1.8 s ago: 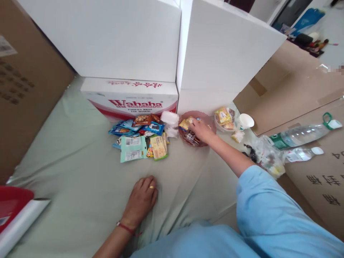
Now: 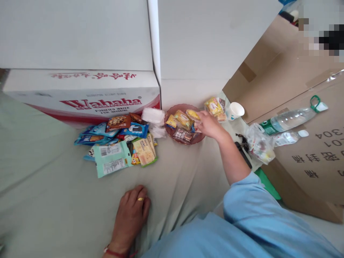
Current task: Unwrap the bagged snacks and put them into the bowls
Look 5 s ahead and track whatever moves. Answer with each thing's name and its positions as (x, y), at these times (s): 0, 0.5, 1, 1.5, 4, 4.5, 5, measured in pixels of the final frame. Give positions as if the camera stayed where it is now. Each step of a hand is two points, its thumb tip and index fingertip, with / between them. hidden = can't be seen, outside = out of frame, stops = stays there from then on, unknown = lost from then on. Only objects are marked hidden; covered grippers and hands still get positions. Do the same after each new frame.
left hand: (146, 195)/(149, 191) (145, 195)/(148, 191) (145, 195)/(148, 191) (145, 195)/(147, 191) outside unknown
right hand: (199, 122)/(194, 114) (236, 117)/(236, 117) (233, 78)/(232, 84) (213, 111)/(211, 103) (205, 179)/(200, 166) (207, 188)/(202, 175) (203, 180)/(198, 173)

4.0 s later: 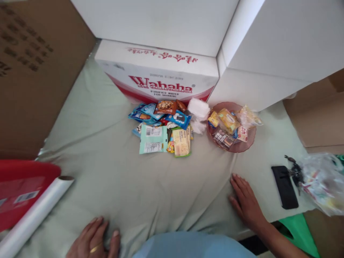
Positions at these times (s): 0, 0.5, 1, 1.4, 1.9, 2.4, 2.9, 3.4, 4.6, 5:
clear plastic bag: (198, 127) (198, 127) (198, 127) (199, 129) (209, 194) (188, 204) (183, 225) (187, 212) (181, 217) (179, 215)
right hand: (231, 194)/(231, 178) (231, 204)/(230, 188) (229, 195)/(226, 184) (198, 144)/(194, 138) (218, 205)/(219, 191) (203, 222)/(204, 212) (211, 208)/(206, 200) (188, 230)/(195, 222) (191, 216)/(194, 208) (189, 215)/(192, 207)

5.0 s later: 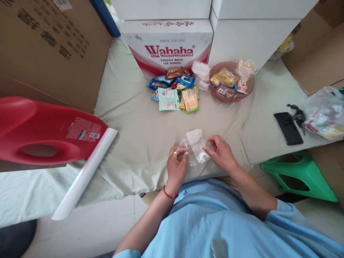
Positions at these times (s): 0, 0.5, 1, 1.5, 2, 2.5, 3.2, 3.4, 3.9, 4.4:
clear plastic bag: (196, 147) (191, 157) (198, 153) (183, 146) (182, 149) (198, 153) (191, 145) (184, 143) (190, 145) (192, 145)
left hand: (190, 153)/(189, 153) (175, 148)/(172, 150) (177, 156)/(179, 153) (168, 147)/(164, 154) (165, 149)/(166, 157) (166, 160)/(170, 171) (171, 146)/(175, 149) (161, 142)/(170, 146) (161, 141)/(164, 149) (171, 147)/(172, 154)
right hand: (204, 148)/(205, 144) (206, 143)/(208, 147) (216, 132)/(219, 136) (220, 133)/(217, 140) (198, 141)/(201, 143) (230, 124)/(234, 128) (228, 127)/(216, 128) (215, 147)/(207, 139) (217, 137)/(221, 137) (220, 141)/(223, 141)

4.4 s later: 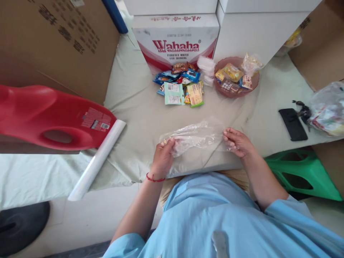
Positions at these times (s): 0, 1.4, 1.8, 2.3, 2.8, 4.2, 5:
clear plastic bag: (196, 138) (193, 155) (186, 155) (179, 149) (193, 152) (191, 140) (194, 140)
left hand: (176, 137)/(176, 144) (176, 161)/(168, 162) (175, 161)/(161, 154) (167, 163)/(161, 164) (176, 160)/(172, 149) (164, 152)/(161, 157) (180, 131)/(181, 128)
right hand: (223, 133)/(226, 134) (187, 129)/(188, 128) (182, 138)/(184, 139) (193, 136)/(193, 128) (193, 133)/(192, 128) (192, 114)/(191, 109) (184, 148)/(180, 143)

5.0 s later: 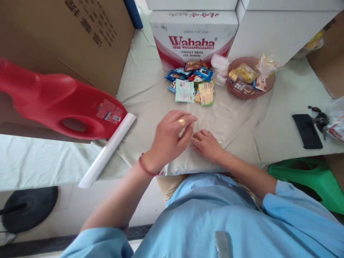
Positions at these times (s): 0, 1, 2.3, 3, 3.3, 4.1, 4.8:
left hand: (193, 128)/(194, 125) (184, 140)/(188, 145) (182, 148)/(189, 144) (177, 142)/(184, 134) (176, 143)/(187, 134) (190, 136)/(191, 135) (187, 141)/(185, 128)
right hand: (192, 147)/(188, 140) (213, 152)/(204, 151) (215, 147)/(213, 138) (195, 165)/(187, 163) (186, 157)/(181, 156) (178, 179)/(170, 173) (211, 96)/(217, 95)

